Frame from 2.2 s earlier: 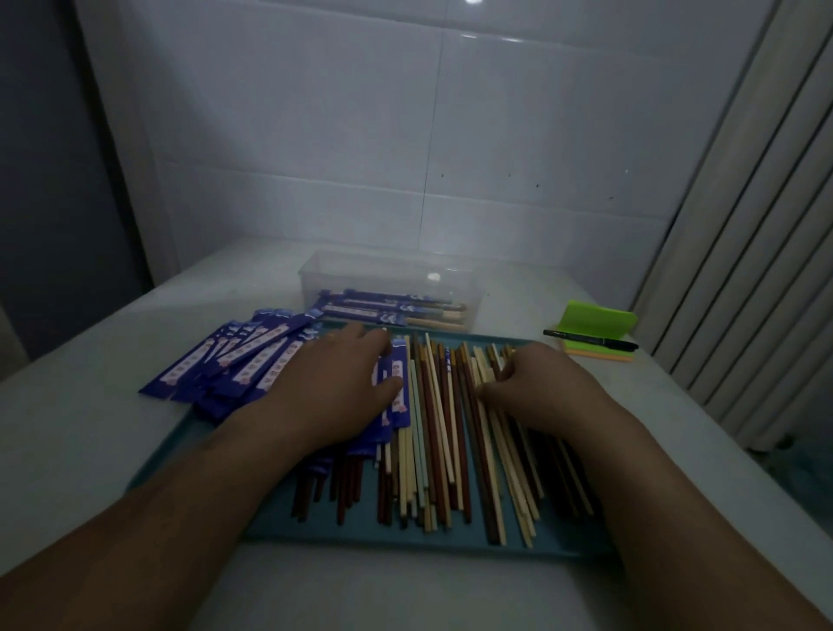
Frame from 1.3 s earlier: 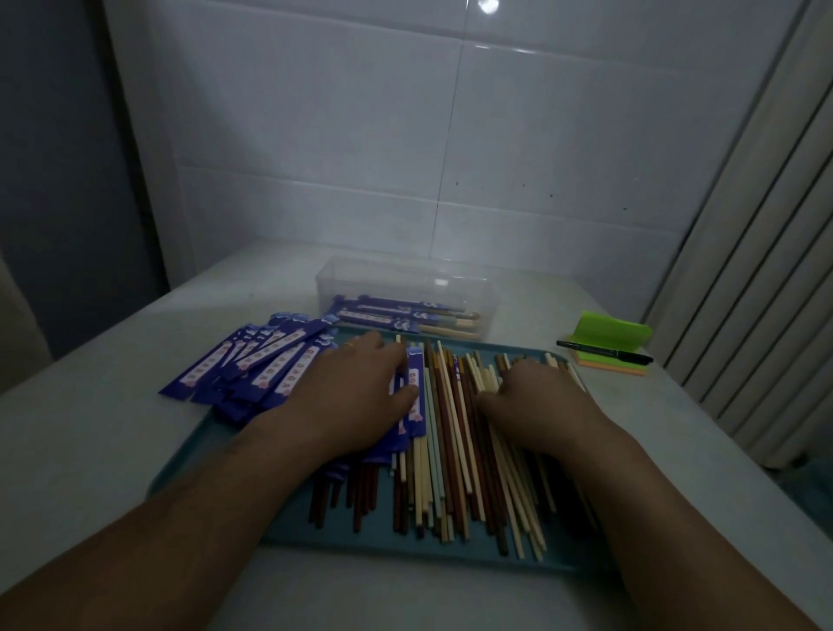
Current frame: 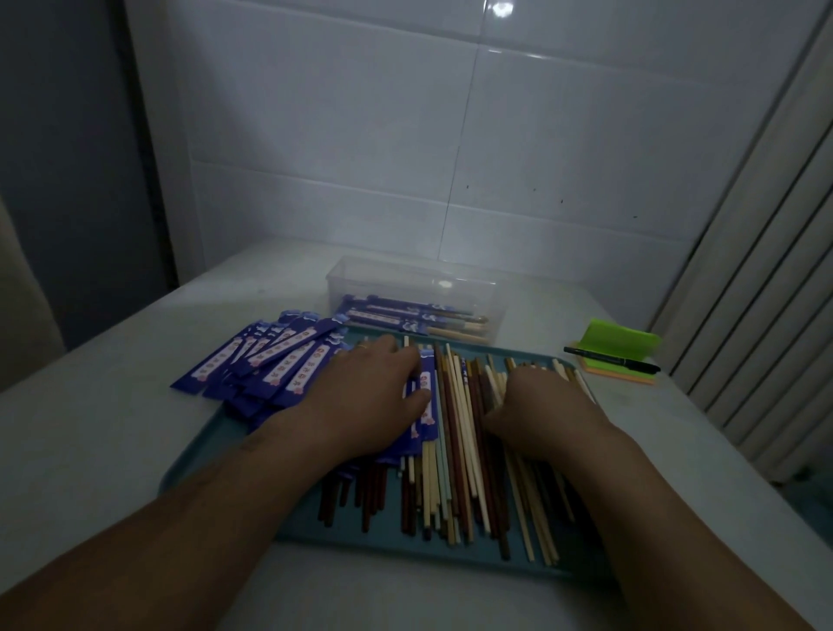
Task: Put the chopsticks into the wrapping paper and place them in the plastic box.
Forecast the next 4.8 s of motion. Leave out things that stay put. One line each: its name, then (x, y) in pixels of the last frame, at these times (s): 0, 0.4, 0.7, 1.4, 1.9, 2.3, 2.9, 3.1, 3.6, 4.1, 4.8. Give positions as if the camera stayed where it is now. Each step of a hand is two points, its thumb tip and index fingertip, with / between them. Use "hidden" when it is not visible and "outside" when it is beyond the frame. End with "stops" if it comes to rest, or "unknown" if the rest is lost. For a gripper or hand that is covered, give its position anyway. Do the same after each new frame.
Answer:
pair of light wooden chopsticks: (523, 463) (537, 462) (536, 411) (539, 335) (552, 333) (546, 328) (535, 318) (530, 322) (571, 314) (576, 317) (525, 332)
blue paper chopstick sleeve: hidden hidden hidden hidden hidden hidden hidden hidden (435, 379) (443, 377) (449, 361)
left hand: (433, 385)/(420, 374) (432, 385)/(421, 373) (448, 359)/(444, 353) (462, 367)/(456, 388) (397, 343)/(390, 349) (401, 369)/(366, 342) (389, 369)/(382, 345) (392, 352)/(391, 357) (456, 390)/(450, 363) (460, 387)/(462, 364) (464, 375)/(473, 340)
right hand: (484, 409)/(509, 409) (492, 404)/(509, 412) (510, 346)/(504, 365) (517, 315)/(501, 344) (531, 310)/(510, 353) (521, 310)/(510, 358) (497, 324)/(495, 365) (490, 330)/(488, 370) (524, 312)/(508, 352) (536, 305)/(512, 341) (494, 308)/(448, 322)

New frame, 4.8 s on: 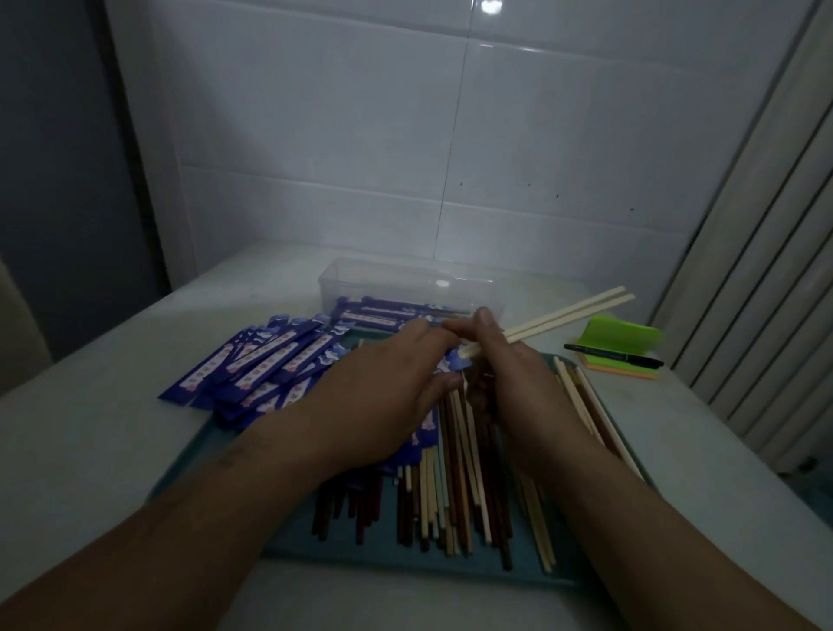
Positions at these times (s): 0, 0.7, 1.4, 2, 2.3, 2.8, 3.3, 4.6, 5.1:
pair of light wooden chopsticks: (523, 330) (460, 351) (437, 348) (430, 347) (428, 345) (442, 328) (409, 274) (416, 323) (416, 323)
blue paper chopstick sleeve: (446, 363) (437, 361) (423, 356) (419, 352) (414, 341) (407, 324) (378, 277) (386, 317) (386, 317)
pair of printed bamboo chopsticks: hidden hidden hidden hidden hidden hidden hidden (467, 441) (496, 452)
left hand: (462, 377)/(471, 340) (449, 371)/(458, 338) (431, 359)/(442, 322) (423, 355)/(435, 311) (421, 355)/(435, 310) (372, 321)/(377, 261) (344, 319)/(352, 265) (452, 390)/(419, 373) (447, 387)/(420, 376)
right hand: (490, 306)/(444, 322) (550, 310)/(520, 322) (523, 319)/(504, 333) (517, 320)/(508, 333) (516, 322)/(505, 334) (543, 325)/(542, 330) (493, 257)/(488, 262) (450, 388)/(475, 393) (451, 393)/(484, 399)

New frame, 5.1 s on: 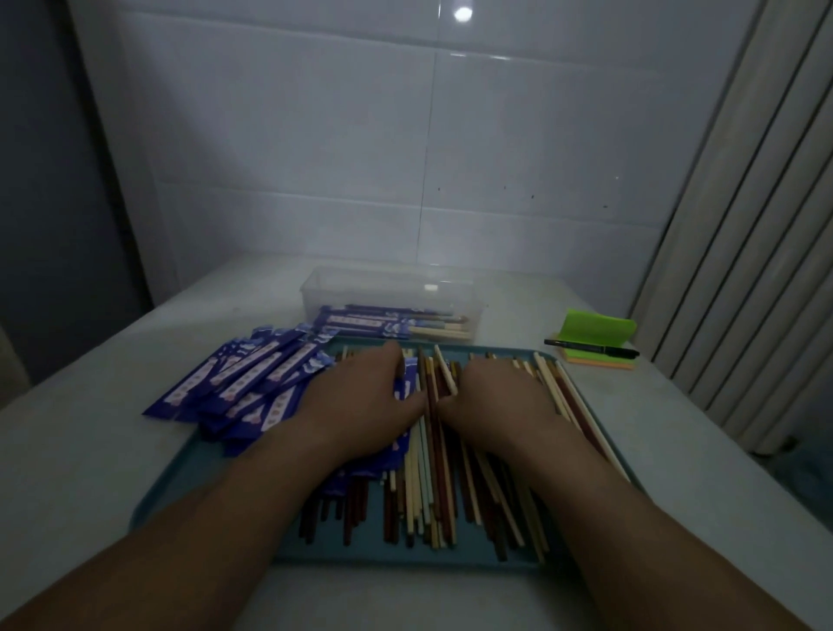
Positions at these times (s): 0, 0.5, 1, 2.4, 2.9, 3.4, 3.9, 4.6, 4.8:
pair of printed bamboo chopsticks: (478, 446) (485, 376) (461, 341) (521, 334) (518, 335) (509, 323) (531, 322) (533, 316) (493, 328)
blue paper chopstick sleeve: hidden hidden hidden (384, 405) (403, 369) (416, 369) (412, 368) (419, 360) (425, 358)
left hand: (427, 386)/(401, 378) (453, 352)/(423, 386) (451, 362)/(443, 394) (415, 391)/(375, 376) (395, 358)/(396, 361) (441, 376)/(435, 357) (438, 372)/(424, 367) (439, 368)/(436, 347) (439, 367)/(437, 341)
right hand: (432, 392)/(464, 396) (487, 331)/(490, 359) (461, 322)/(467, 336) (502, 320)/(491, 340) (501, 319)/(490, 339) (478, 316)/(468, 338) (517, 304)/(507, 325) (506, 301)/(495, 322) (455, 314)/(448, 336)

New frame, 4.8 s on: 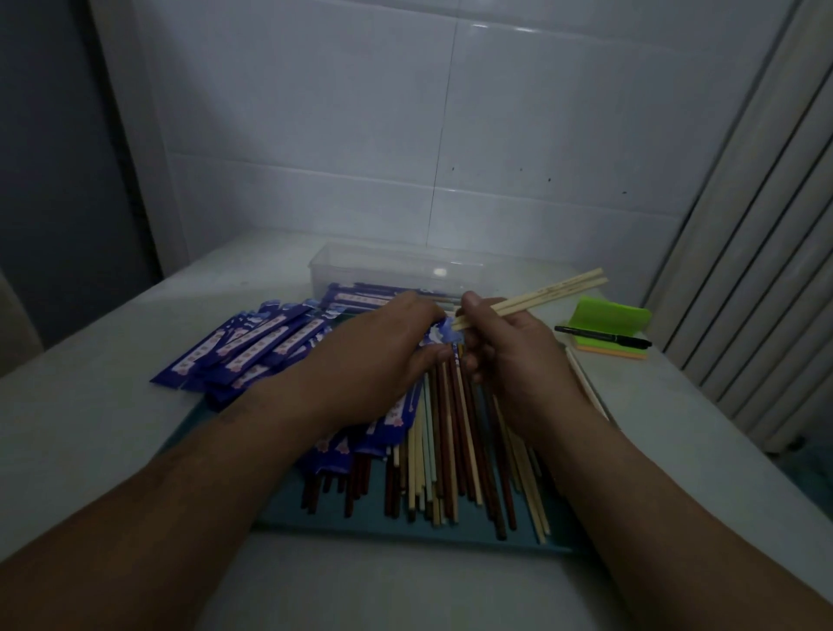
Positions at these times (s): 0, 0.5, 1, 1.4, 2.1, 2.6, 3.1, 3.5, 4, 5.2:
pair of printed bamboo chopsticks: (506, 310) (464, 323) (448, 331) (439, 328) (425, 280) (386, 268) (402, 304) stops
blue paper chopstick sleeve: (436, 336) (428, 333) (425, 336) (419, 329) (377, 270) (355, 269) (363, 300) stops
pair of pale wooden chopsticks: hidden hidden hidden hidden hidden hidden hidden (522, 467) (522, 467) (519, 441)
blue paper chopstick sleeve: hidden hidden hidden hidden hidden hidden hidden (379, 370) (413, 345) (405, 349)
left hand: (449, 347)/(448, 321) (445, 346)/(440, 323) (442, 348)/(441, 326) (434, 334)/(434, 310) (351, 274)/(353, 253) (341, 267)/(348, 253) (373, 299)/(369, 297) (403, 379)/(362, 373) (428, 351)/(416, 336) (416, 360)/(397, 339)
right hand: (467, 294)/(459, 316) (477, 293)/(465, 320) (531, 283)/(493, 309) (527, 287)/(497, 310) (515, 282)/(506, 287) (446, 241)/(449, 255) (458, 245)/(461, 253) (474, 315)/(473, 334) (466, 304)/(449, 347) (504, 362)/(500, 360)

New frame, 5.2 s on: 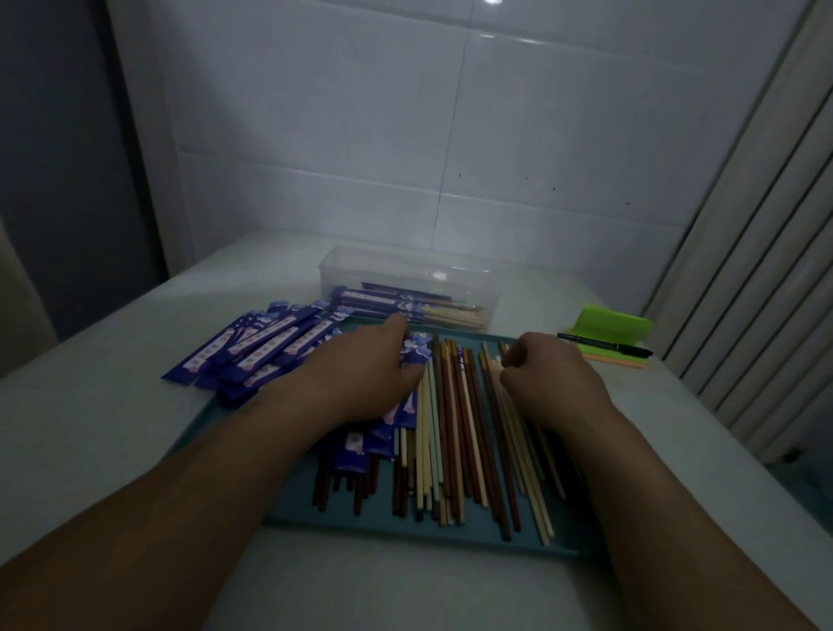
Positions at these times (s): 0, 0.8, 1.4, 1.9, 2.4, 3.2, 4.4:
pair of pale wooden chopsticks: (523, 445) (527, 446) (516, 450) (528, 429) (508, 344) (542, 308) (573, 295)
blue paper chopstick sleeve: (414, 351) (416, 351) (416, 352) (417, 348) (453, 351) (430, 340) (431, 352)
left hand: (424, 362)/(406, 341) (427, 363)/(410, 347) (429, 364)/(409, 350) (429, 357)/(413, 339) (491, 357)/(453, 379) (463, 338)/(445, 348) (457, 368)/(439, 353)
right hand: (510, 367)/(505, 364) (506, 387)/(516, 400) (490, 389)/(516, 394) (491, 367)/(507, 392) (520, 318)/(514, 329) (515, 301)/(509, 312) (532, 288)/(537, 304)

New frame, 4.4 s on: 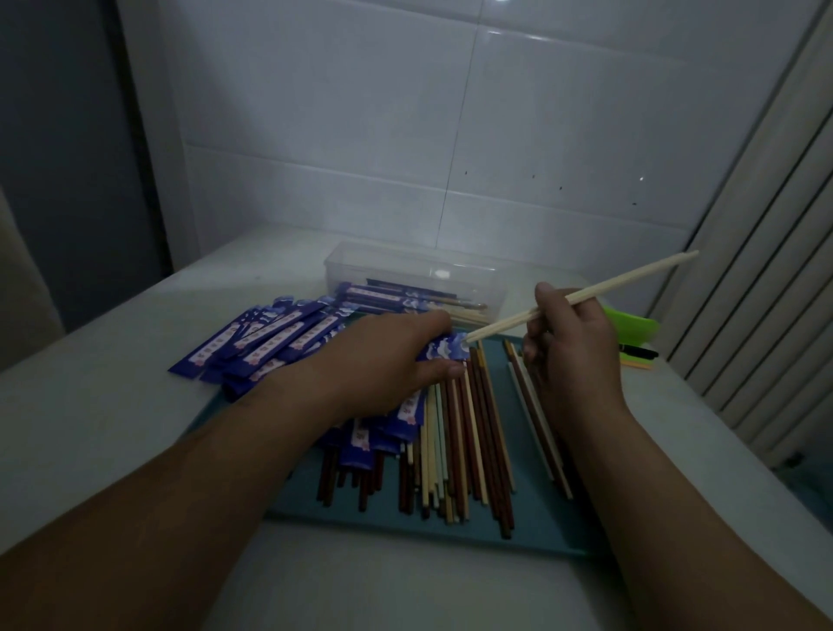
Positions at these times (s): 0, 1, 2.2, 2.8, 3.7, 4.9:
pair of pale wooden chopsticks: (582, 295) (459, 332) (420, 322) (410, 266) (417, 300) (417, 300)
blue paper chopstick sleeve: (437, 350) (432, 341) (403, 323) (382, 268) (386, 296) (386, 296)
blue paper chopstick sleeve: hidden hidden (416, 393) (416, 393) (421, 365) (422, 361)
left hand: (463, 367)/(444, 352) (457, 351)/(437, 343) (426, 324)/(421, 272) (361, 282)/(358, 245) (450, 375)/(415, 353) (440, 361)/(417, 351)
right hand: (539, 288)/(544, 304) (546, 289)/(532, 310) (507, 320)/(496, 320) (493, 261)/(486, 267) (538, 320)/(536, 336) (538, 372)/(541, 390)

